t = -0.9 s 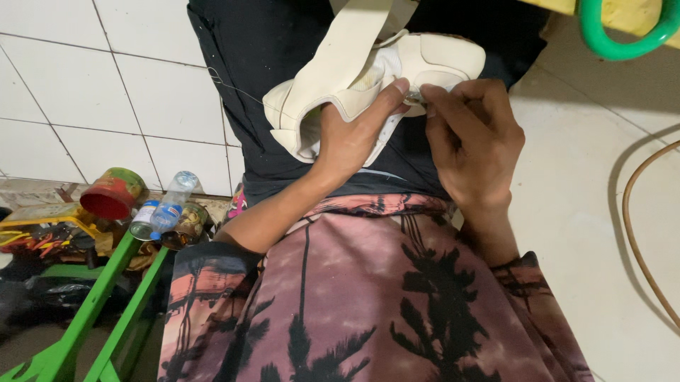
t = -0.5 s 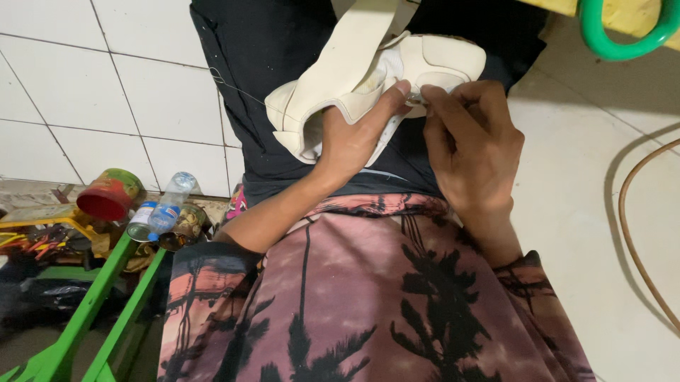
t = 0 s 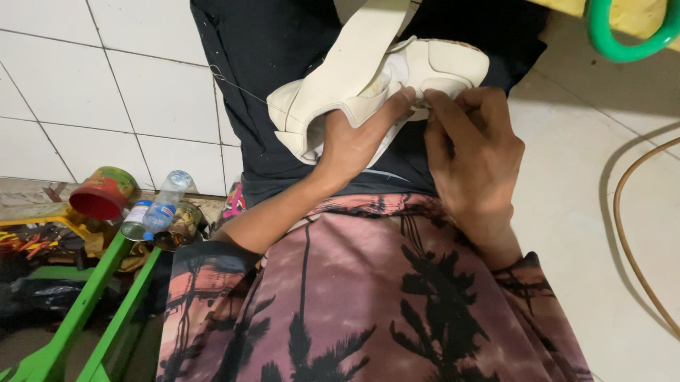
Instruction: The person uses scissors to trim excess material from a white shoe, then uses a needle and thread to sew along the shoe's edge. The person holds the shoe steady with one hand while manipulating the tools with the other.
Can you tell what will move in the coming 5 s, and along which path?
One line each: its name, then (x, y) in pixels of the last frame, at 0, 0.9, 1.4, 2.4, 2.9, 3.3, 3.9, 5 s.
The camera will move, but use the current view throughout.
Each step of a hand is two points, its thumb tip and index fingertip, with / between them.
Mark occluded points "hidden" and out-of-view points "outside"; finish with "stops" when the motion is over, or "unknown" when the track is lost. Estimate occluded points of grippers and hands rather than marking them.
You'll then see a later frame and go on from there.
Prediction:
wooden-handled stitching awl: (465, 111) (465, 115) (464, 114) (463, 114) (464, 114) (453, 119) hidden (488, 95)
left hand: (408, 96)/(408, 91) (413, 98)/(406, 71) (411, 97)/(411, 92) (410, 97)/(410, 107) (411, 97)/(407, 108) (410, 100)/(393, 119) (408, 99)/(397, 106) (300, 204)/(329, 212)
right hand: (440, 118)/(432, 99) (441, 122)/(431, 106) (440, 118)/(430, 102) (438, 117)/(430, 101) (438, 118)/(430, 99) (430, 127)/(425, 99) (422, 105)/(418, 100) (372, 184)/(352, 174)

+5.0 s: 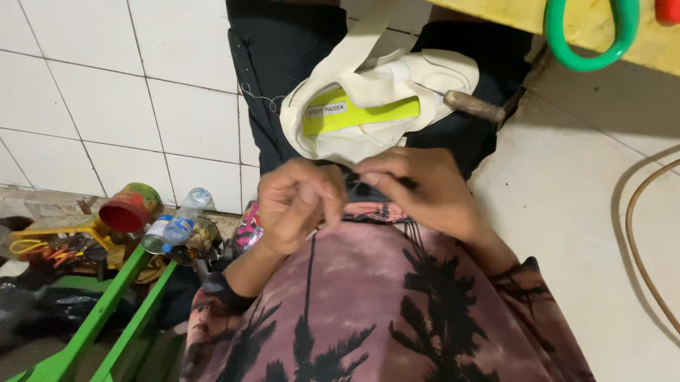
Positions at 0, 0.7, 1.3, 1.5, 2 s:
white strap sneaker: (377, 104) (377, 104) (382, 104) (378, 120) (381, 118)
wooden-handled stitching awl: (467, 104) (467, 104) (478, 108) (466, 104) (452, 126)
left hand: (309, 193)/(334, 203) (389, 216)/(391, 187) (389, 146)/(391, 139) (397, 140)/(383, 125) (390, 144)/(402, 123)
right hand: (374, 183)/(356, 174) (411, 196)/(398, 191) (455, 118)/(457, 101) (455, 129)/(464, 112) (447, 137)/(440, 124)

